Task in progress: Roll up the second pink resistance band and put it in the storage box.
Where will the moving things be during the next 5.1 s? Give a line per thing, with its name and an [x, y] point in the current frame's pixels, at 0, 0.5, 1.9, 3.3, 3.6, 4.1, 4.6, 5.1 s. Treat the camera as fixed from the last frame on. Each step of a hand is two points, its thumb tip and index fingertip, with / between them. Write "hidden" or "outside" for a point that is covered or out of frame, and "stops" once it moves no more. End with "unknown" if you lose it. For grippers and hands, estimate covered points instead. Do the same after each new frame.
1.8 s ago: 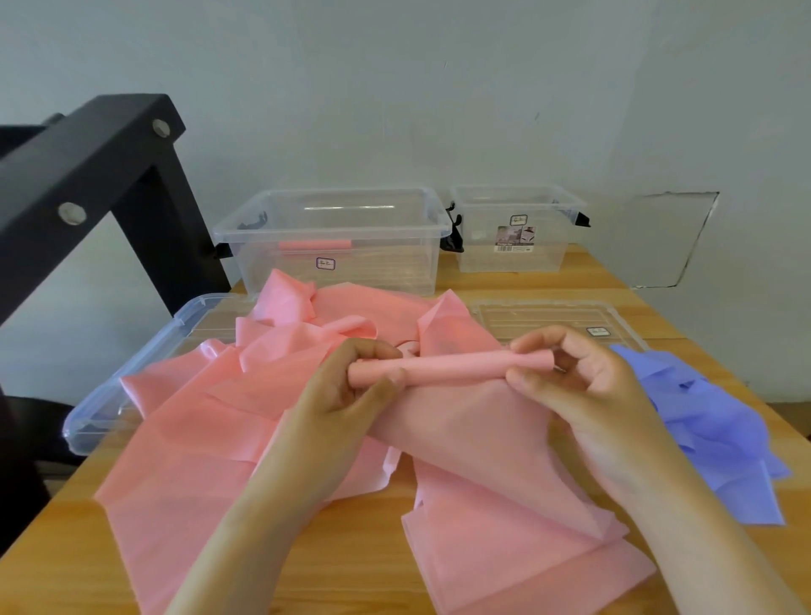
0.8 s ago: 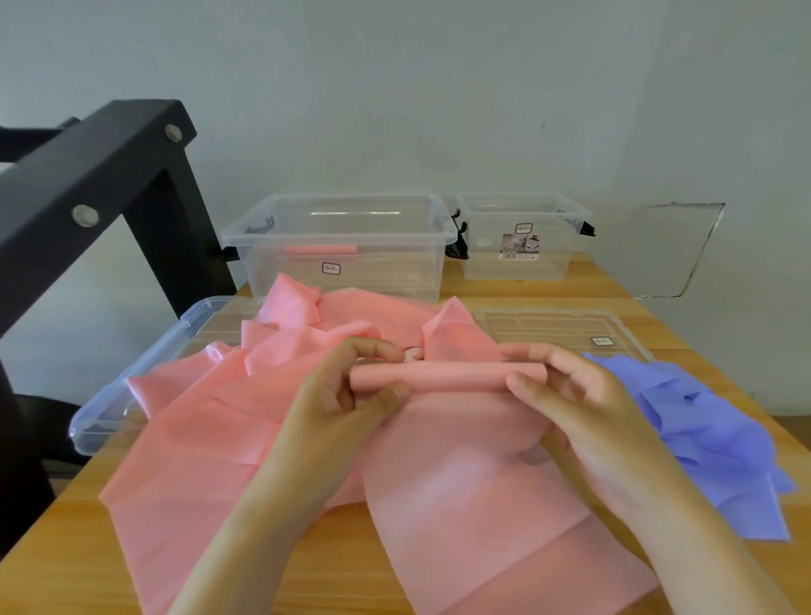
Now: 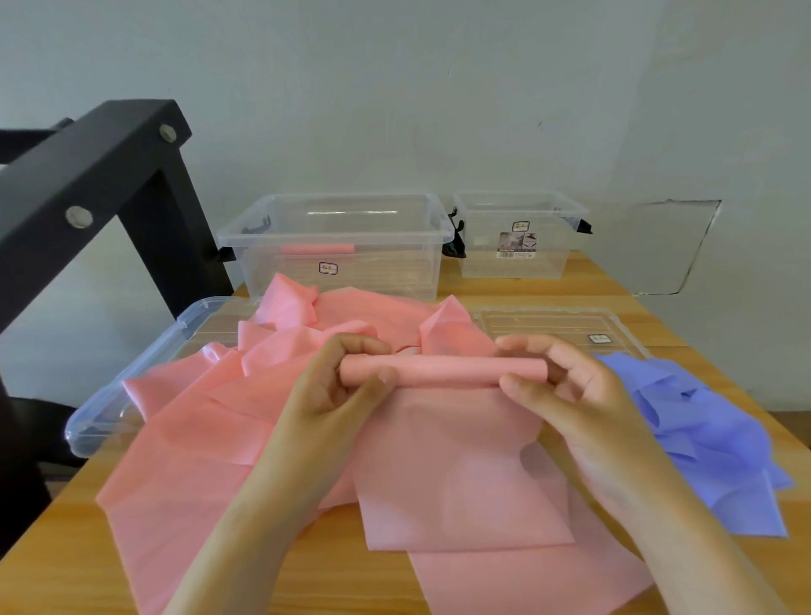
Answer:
left hand: [399, 368]/[394, 359] [402, 391]/[397, 369] [398, 373]/[401, 369] [416, 398]/[398, 361] [415, 383]/[403, 372] [413, 393]/[387, 345] [414, 393]/[394, 358] [420, 394]/[407, 361]
right hand: [497, 383]/[493, 350] [500, 385]/[498, 355] [494, 388]/[497, 363] [472, 405]/[482, 369] [481, 404]/[495, 373] [487, 390]/[492, 370] [479, 385]/[488, 371] [492, 381]/[505, 358]

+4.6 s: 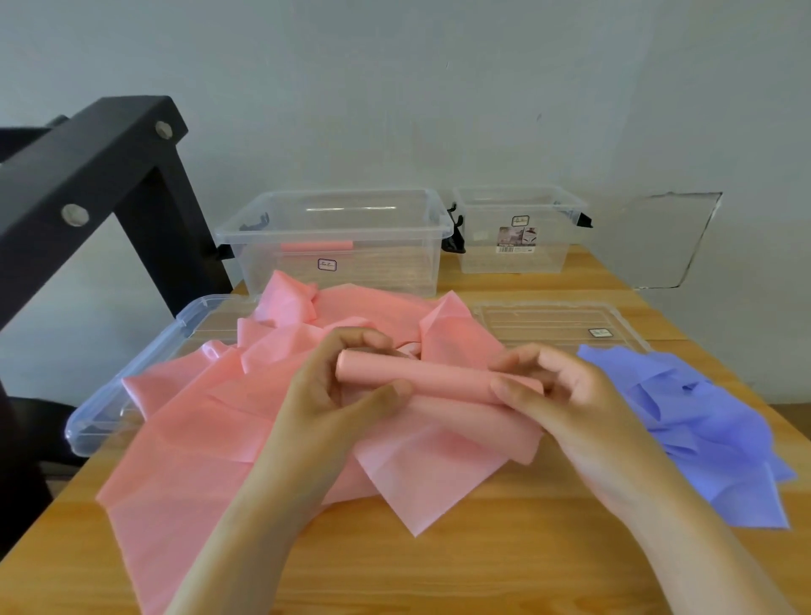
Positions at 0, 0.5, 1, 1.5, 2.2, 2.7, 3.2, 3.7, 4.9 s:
pink resistance band: [441, 396] [452, 389] [459, 382] [456, 397] [449, 404] [450, 398] [457, 390] [461, 398] [448, 351]
left hand: [414, 388]/[393, 354] [420, 389]/[407, 357] [411, 382]/[409, 354] [401, 366]/[406, 375] [419, 392]/[403, 361] [396, 366]/[402, 365] [405, 369]/[402, 361] [411, 381]/[408, 357] [417, 325]/[396, 300]
right hand: [480, 380]/[488, 365] [492, 375]/[505, 352] [505, 376]/[518, 347] [507, 382]/[518, 356] [480, 384]/[495, 367] [479, 386]/[499, 351] [519, 377]/[521, 344] [500, 374]/[511, 352] [494, 319]/[500, 298]

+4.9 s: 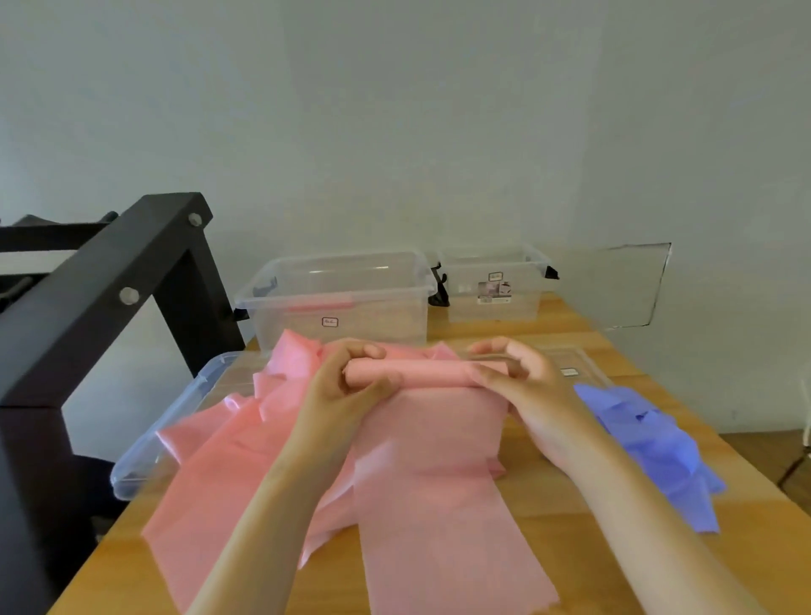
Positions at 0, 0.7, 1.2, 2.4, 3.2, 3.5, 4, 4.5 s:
pink resistance band: [428, 396] [425, 432] [426, 426] [428, 417] [432, 413] [429, 415] [425, 406] [413, 372]
left hand: [404, 376]/[387, 358] [397, 412]/[387, 400] [393, 406]/[388, 393] [396, 400]/[392, 391] [398, 396]/[397, 400] [397, 409]/[393, 397] [385, 401]/[387, 390] [374, 374]/[380, 374]
right hand: [463, 368]/[466, 352] [453, 401]/[453, 391] [455, 399]/[456, 396] [457, 397]/[459, 387] [457, 399]/[459, 387] [456, 395]/[456, 391] [457, 410]/[458, 389] [457, 374]/[466, 356]

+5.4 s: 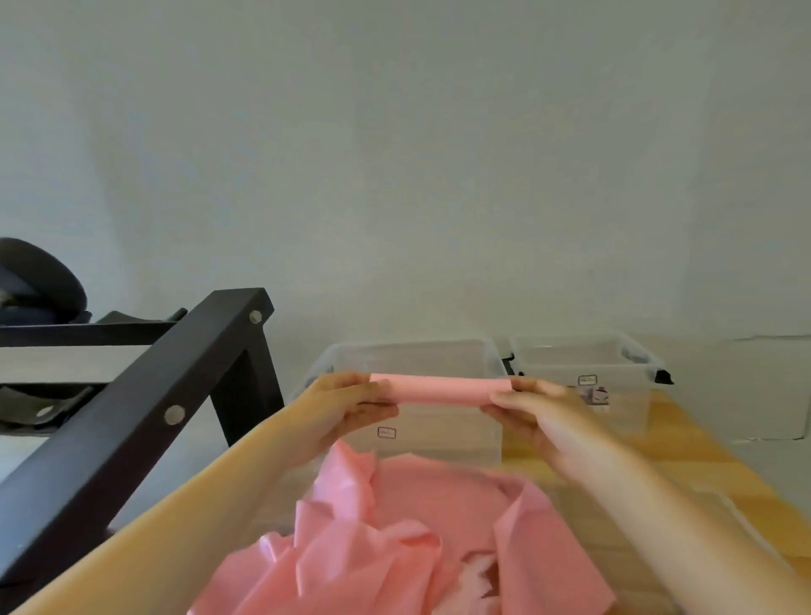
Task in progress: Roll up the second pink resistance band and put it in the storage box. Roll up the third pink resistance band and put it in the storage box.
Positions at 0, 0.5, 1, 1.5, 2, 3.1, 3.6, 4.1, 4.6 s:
pink resistance band: [441, 389] [398, 364] [378, 388] [380, 396] [374, 393] hidden [350, 451] stops
left hand: [385, 386]/[394, 388] [368, 365]/[365, 369] [352, 392]/[359, 400] [353, 401]/[353, 405] [361, 399]/[362, 404] [408, 374]/[411, 353] [431, 552]/[440, 497] outside/[437, 594] [419, 528]/[436, 546]
right hand: [489, 397]/[492, 382] [430, 369]/[433, 364] [407, 390]/[414, 388] [406, 400]/[414, 399] [402, 397]/[408, 389] [423, 372]/[418, 350] [464, 557]/[459, 510] outside outside

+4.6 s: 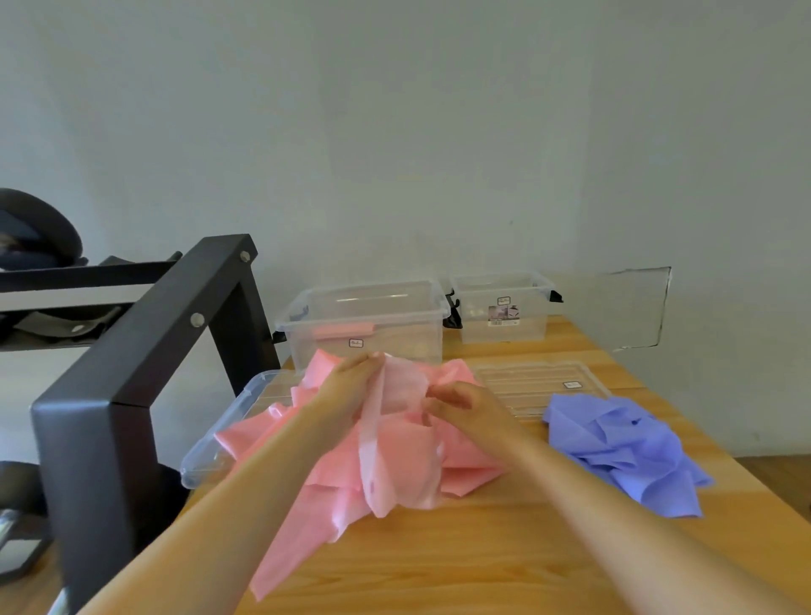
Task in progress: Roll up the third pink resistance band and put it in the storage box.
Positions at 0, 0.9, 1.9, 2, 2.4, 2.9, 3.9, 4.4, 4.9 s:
pink resistance band: [399, 431] [413, 366] [390, 242] [388, 273] [407, 321] [416, 409] [434, 547] [447, 559] [438, 570]
left hand: [385, 357]/[395, 365] [358, 247]/[369, 246] [347, 40]/[342, 2] [342, 99]/[335, 58] [323, 181]/[382, 227] [364, 291]/[407, 323] [345, 446]/[421, 463] [412, 478]/[442, 488] [387, 442]/[412, 446]
right hand: [421, 404]/[421, 402] [421, 251]/[418, 251] [412, 29]/[392, 15] [416, 75]/[405, 69] [415, 158]/[398, 184] [441, 367]/[426, 367] [469, 450]/[434, 444] [441, 456]/[425, 465] [433, 476]/[416, 493]

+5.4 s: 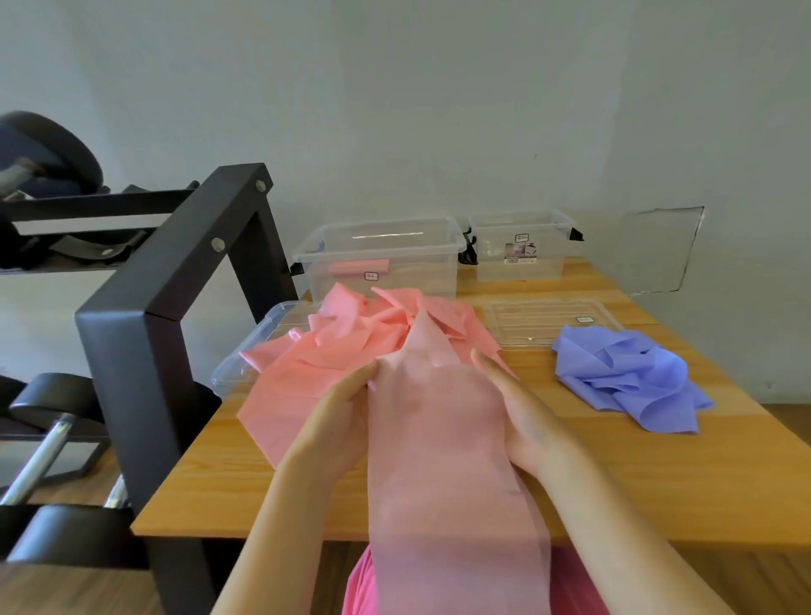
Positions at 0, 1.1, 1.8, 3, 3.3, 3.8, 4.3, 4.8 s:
left hand: [380, 368]/[408, 372] [413, 344]/[432, 357] [388, 338]/[411, 362] [402, 373]/[429, 378] [383, 301]/[442, 325] [396, 325]/[414, 316] [378, 318]/[407, 313] [397, 392]/[432, 365]
right hand: [468, 351]/[452, 345] [431, 330]/[407, 355] [452, 343]/[454, 351] [457, 309]/[442, 303] [425, 351]/[444, 368] [456, 332]/[444, 346] [477, 339]/[457, 333] [453, 311]/[405, 341]

